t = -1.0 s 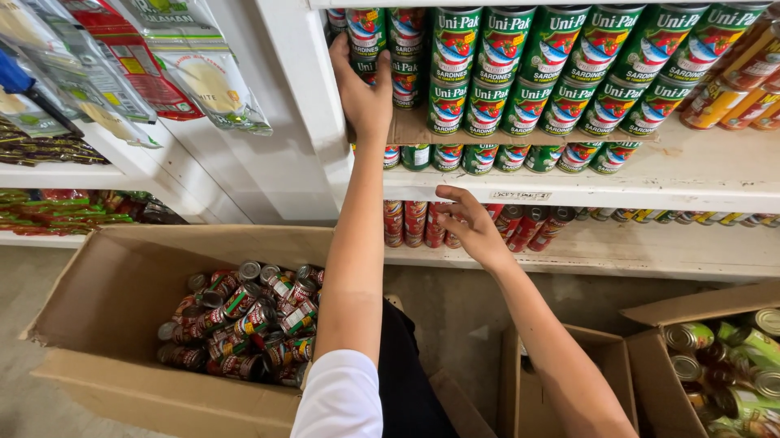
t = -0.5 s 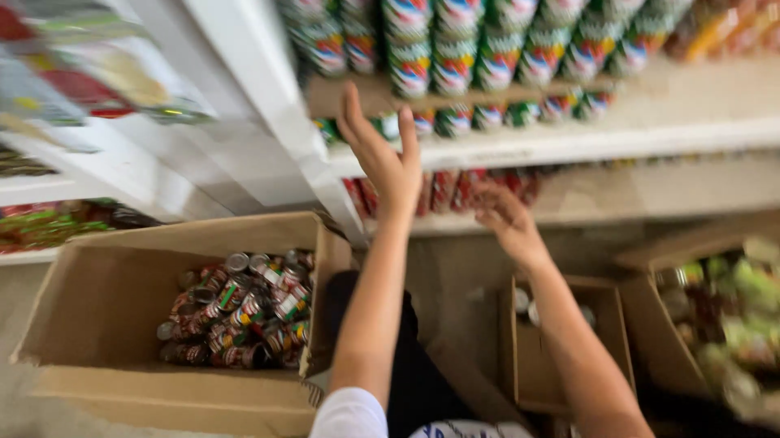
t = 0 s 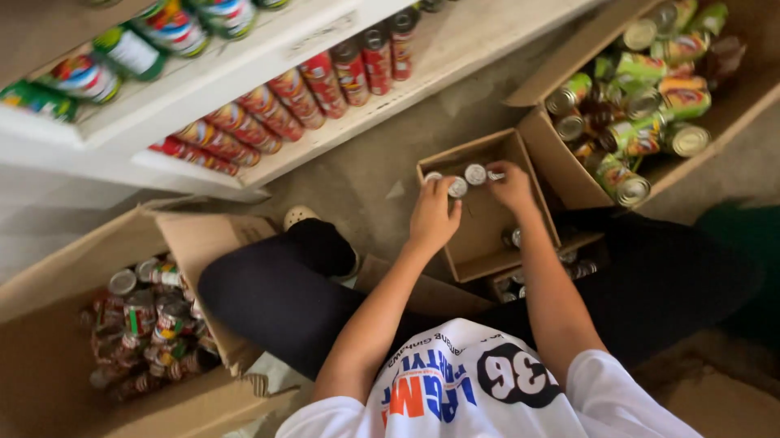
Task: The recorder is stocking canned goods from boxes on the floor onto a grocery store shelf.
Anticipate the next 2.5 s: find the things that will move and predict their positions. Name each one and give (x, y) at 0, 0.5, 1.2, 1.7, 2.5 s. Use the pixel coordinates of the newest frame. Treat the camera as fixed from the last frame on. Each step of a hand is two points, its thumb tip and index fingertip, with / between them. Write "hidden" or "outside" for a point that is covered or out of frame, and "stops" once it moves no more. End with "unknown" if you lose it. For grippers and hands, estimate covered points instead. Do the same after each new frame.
green Uni-Pak sardine can: (457, 187) (462, 185) (483, 163) (382, 157) outside
left hand: (459, 198)/(453, 176) (463, 230)/(462, 210) (478, 195)/(460, 155) (421, 173)/(401, 135) outside
right hand: (491, 177)/(489, 164) (463, 210)/(454, 180) (487, 150)/(478, 129) (431, 140)/(427, 112) (44, 122)/outside

